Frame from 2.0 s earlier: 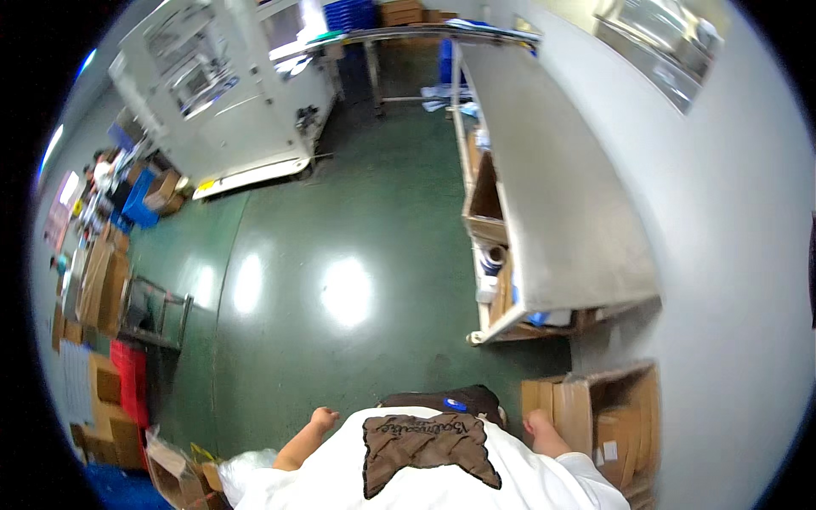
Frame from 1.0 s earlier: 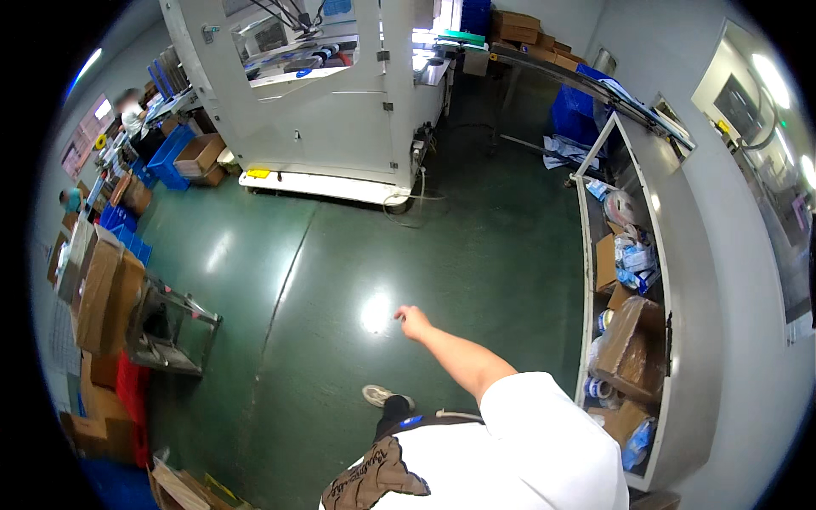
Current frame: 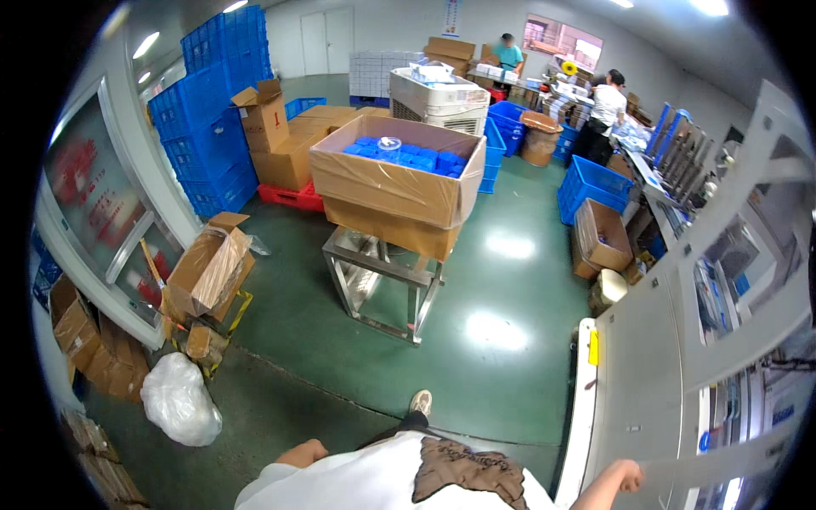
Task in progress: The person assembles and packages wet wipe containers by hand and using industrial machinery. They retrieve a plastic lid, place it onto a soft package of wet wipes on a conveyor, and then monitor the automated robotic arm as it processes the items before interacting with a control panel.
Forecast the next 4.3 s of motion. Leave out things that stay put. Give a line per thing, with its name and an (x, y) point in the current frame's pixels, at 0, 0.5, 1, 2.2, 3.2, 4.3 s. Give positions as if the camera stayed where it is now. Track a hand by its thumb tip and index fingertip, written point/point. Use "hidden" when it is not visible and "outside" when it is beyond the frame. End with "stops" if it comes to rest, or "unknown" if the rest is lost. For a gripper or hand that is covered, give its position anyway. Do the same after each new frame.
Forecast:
clear plastic cup: (389, 149) (389, 149) (397, 152) outside hidden hidden
left hand: (327, 449)/(326, 444) (389, 192)/(381, 180) (398, 175)/(398, 154) outside unknown
right hand: (647, 460)/(640, 467) (565, 392)/(569, 391) (536, 406)/(542, 405) outside outside outside

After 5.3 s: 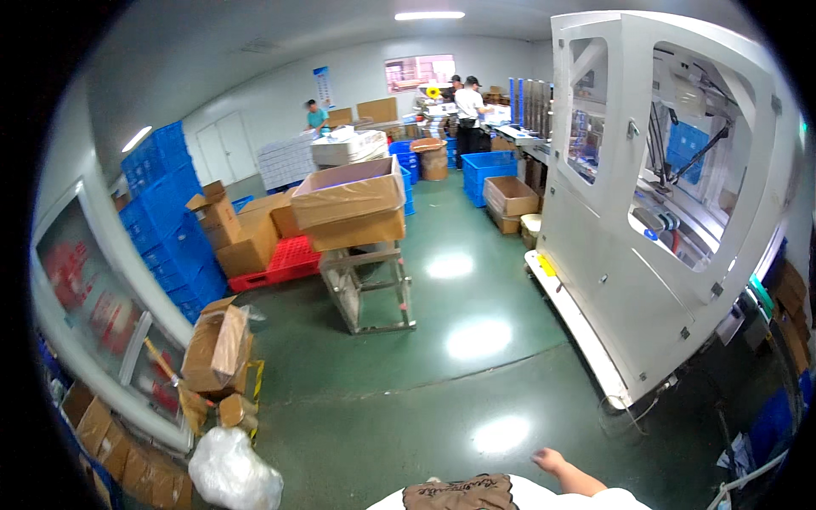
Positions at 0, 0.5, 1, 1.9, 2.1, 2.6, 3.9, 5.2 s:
left hand: outside (440, 325)/(436, 318) (393, 318)/(385, 323) (424, 229)/(416, 235) (424, 215)/(417, 221) (465, 150)/(465, 150) (486, 135)/(496, 129) (496, 126)/(498, 128)
right hand: (529, 462)/(534, 457) (600, 410)/(596, 415) (623, 261)/(629, 264) (492, 161)/(493, 160) (483, 148)/(485, 145) (484, 131)/(492, 126) (502, 130)/(505, 126) (490, 134)/(495, 129)

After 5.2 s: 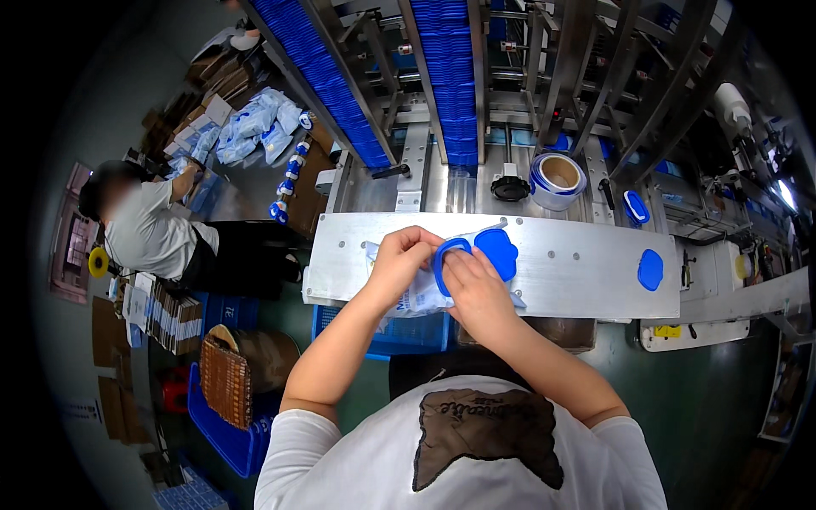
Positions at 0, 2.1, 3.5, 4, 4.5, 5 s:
light blue wet wipes pack: (431, 280) (446, 272) (444, 276) (456, 270) (449, 234) (424, 256)
blue plastic flip lid: (469, 260) hidden (548, 284) (596, 260) stops
left hand: (428, 251)/(444, 246) (459, 315)/(441, 244) (523, 307)/(513, 247) (418, 274)/(395, 227) (413, 287)/(382, 239) (410, 295)/(365, 247)

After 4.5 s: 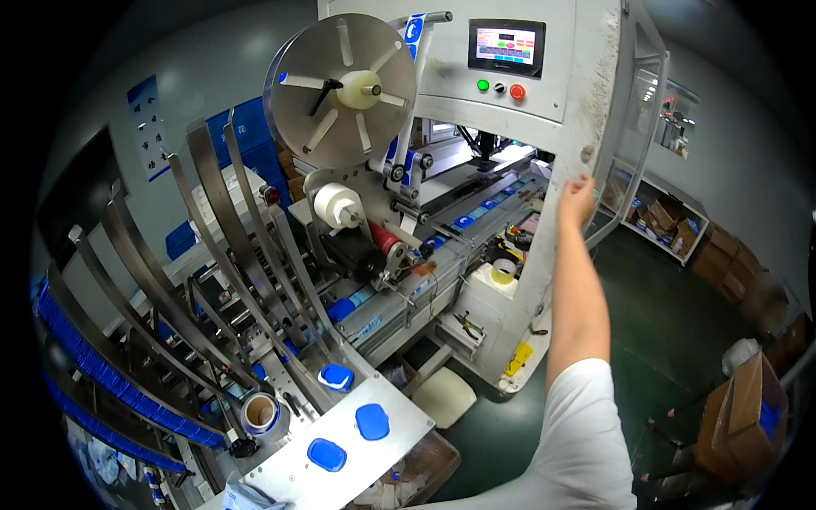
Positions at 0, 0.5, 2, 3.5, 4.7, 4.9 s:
light blue wet wipes pack: (245, 497) outside outside outside (228, 508) (231, 498)
right hand: (565, 181)/(578, 175) (588, 154)/(595, 150) outside/(275, 503) (262, 490)/(263, 482) (568, 250)/(568, 240) (581, 163)/(589, 147)

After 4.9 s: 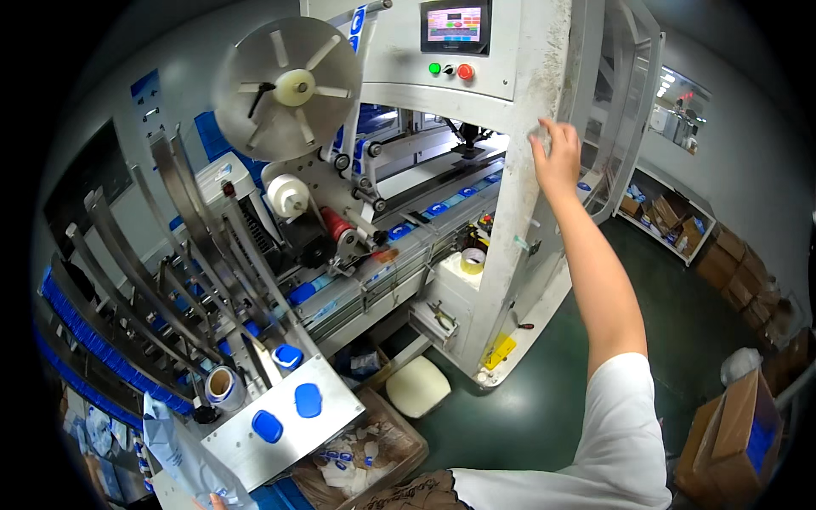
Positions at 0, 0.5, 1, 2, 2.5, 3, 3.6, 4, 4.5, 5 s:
light blue wet wipes pack: (189, 459) (513, 331) (640, 301) (670, 221) (634, 185) (608, 158) (565, 123) (562, 125) (561, 119) (558, 126)
long strip of empty wipe packaging: hidden hidden hidden (567, 120) (567, 120) (567, 120) (567, 120) (558, 121) (539, 118) (539, 118)
left hand: (212, 492)/(197, 483) (499, 361)/(485, 322) (629, 307)/(640, 285) (660, 210)/(658, 212) (619, 180)/(617, 181) (598, 150)/(598, 152) (566, 113)/(566, 114) (564, 114)/(563, 115) (562, 109)/(561, 109) (553, 120)/(551, 121)
right hand: (532, 142)/(541, 123) (558, 147)/(550, 104) (654, 315)/(641, 318) (684, 239)/(683, 239) (646, 189)/(647, 190) (615, 161)/(615, 163) (567, 130)/(567, 127) (555, 121)/(551, 119) (541, 115)/(539, 113) (564, 121)/(562, 125)

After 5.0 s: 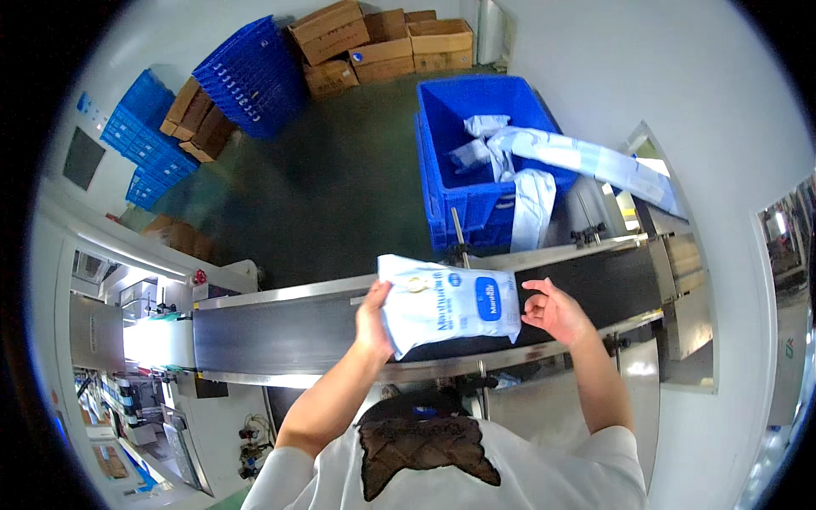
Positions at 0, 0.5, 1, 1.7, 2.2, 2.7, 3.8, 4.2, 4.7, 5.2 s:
light blue wet wipes pack: (449, 303) (417, 323) (498, 311) (482, 301) (368, 294) (368, 294) hidden hidden hidden hidden
left hand: (389, 286)/(398, 280) (377, 310)/(377, 308) (446, 307)/(440, 307) (311, 396)/(309, 394) outside outside outside (134, 481)/(123, 479) unknown
right hand: (542, 282)/(520, 291) (478, 311)/(471, 311) (558, 299)/(555, 299) (547, 289)/(546, 286) (408, 340)/(403, 338) (248, 491)/(250, 491) (175, 479)/(179, 475) (180, 481)/(177, 472) outside (213, 503)/(213, 504)

